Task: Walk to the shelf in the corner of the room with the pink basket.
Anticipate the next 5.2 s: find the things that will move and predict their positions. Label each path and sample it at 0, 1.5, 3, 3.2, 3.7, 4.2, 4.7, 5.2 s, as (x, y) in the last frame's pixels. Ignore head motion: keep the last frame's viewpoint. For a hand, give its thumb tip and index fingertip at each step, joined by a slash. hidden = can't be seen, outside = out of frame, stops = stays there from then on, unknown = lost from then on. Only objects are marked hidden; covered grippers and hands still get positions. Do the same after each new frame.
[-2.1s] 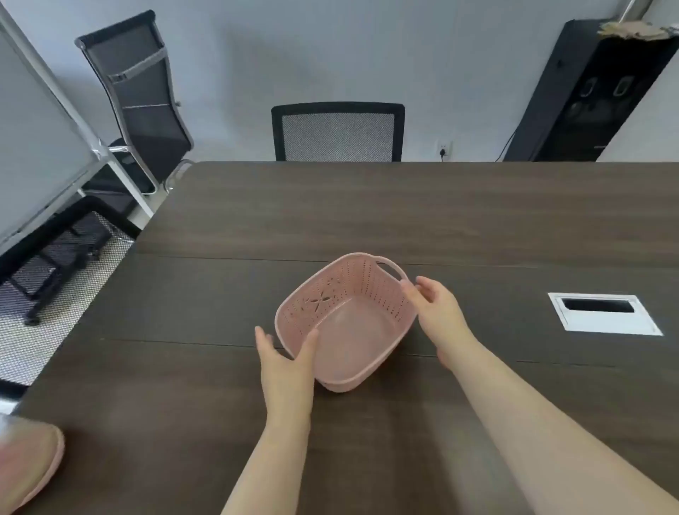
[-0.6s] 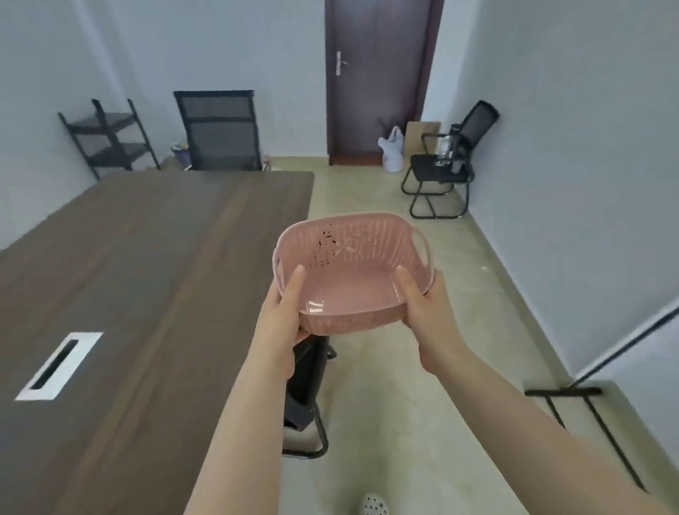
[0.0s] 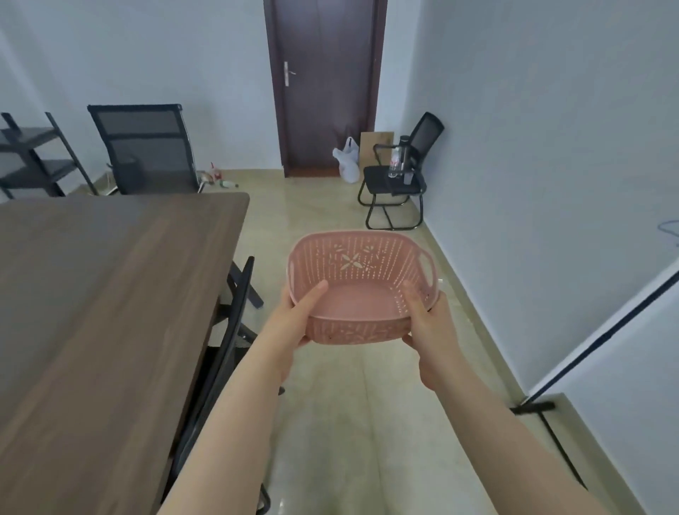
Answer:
pink plastic basket: (362, 287) (361, 143) (309, 91) (303, 89) (282, 78) (247, 77) (209, 74) (178, 70)
left hand: (326, 281)/(309, 268) (344, 140)/(332, 143) (299, 89)/(292, 94) (294, 87)/(288, 91) (275, 77)/(269, 81) (239, 77)/(234, 81) (203, 75)/(195, 81) (173, 69)/(164, 73)
right hand: (404, 281)/(408, 281) (379, 139)/(381, 147) (318, 88)/(320, 95) (311, 86)/(311, 93) (289, 77)/(288, 83) (253, 76)/(253, 81) (214, 69)/(214, 78) (181, 68)/(180, 74)

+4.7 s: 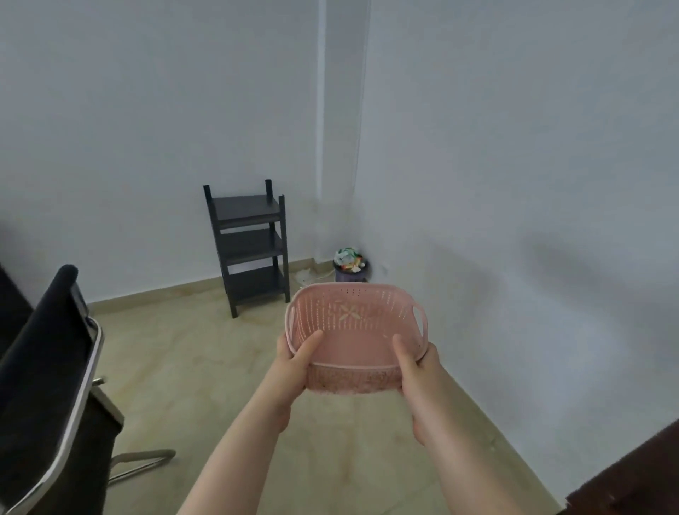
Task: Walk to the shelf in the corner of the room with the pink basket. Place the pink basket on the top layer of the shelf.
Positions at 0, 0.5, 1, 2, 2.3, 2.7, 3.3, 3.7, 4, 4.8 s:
pink plastic basket: (356, 337) (346, 250) (319, 214) (269, 171) (264, 166) (250, 171) (243, 187) stops
left hand: (320, 331)/(303, 323) (326, 245)/(309, 242) (300, 212)/(288, 213) (256, 166)/(246, 173) (253, 163)/(244, 171) (245, 170)/(233, 178) (242, 187)/(229, 194) stops
right hand: (396, 328)/(404, 332) (373, 240)/(376, 247) (338, 200)/(342, 212) (282, 162)/(287, 172) (276, 158)/(279, 165) (261, 161)/(261, 170) (255, 177)/(254, 184) (253, 180)/(253, 188) (253, 182)/(253, 189) (254, 186)/(254, 190)

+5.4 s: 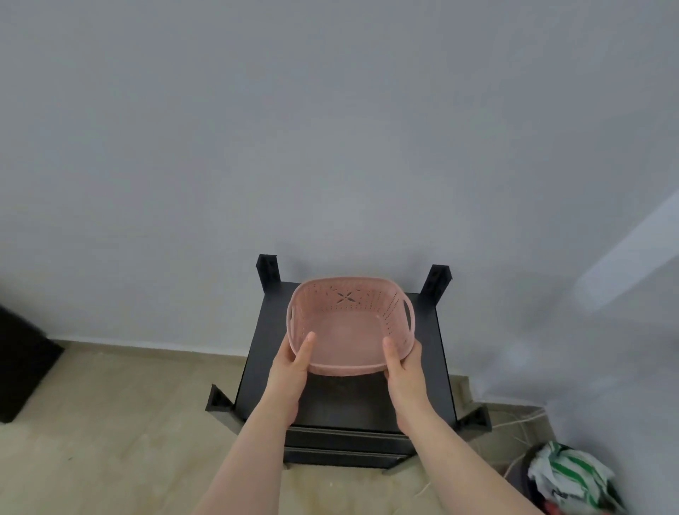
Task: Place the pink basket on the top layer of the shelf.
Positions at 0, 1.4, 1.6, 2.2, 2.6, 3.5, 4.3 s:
pink plastic basket: (350, 326) (351, 323) (350, 315) (352, 301) stops
left hand: (318, 330)/(308, 324) (322, 337)/(311, 319) (321, 327)/(312, 312) (323, 311)/(316, 297) (322, 310)/(315, 297) (320, 308)/(312, 295) (308, 305)/(290, 293)
right hand: (384, 336)/(397, 330) (391, 344)/(396, 328) (390, 336)/(395, 322) (390, 319)/(393, 306) (389, 320)/(393, 306) (389, 319)/(393, 308) (393, 316)/(405, 307)

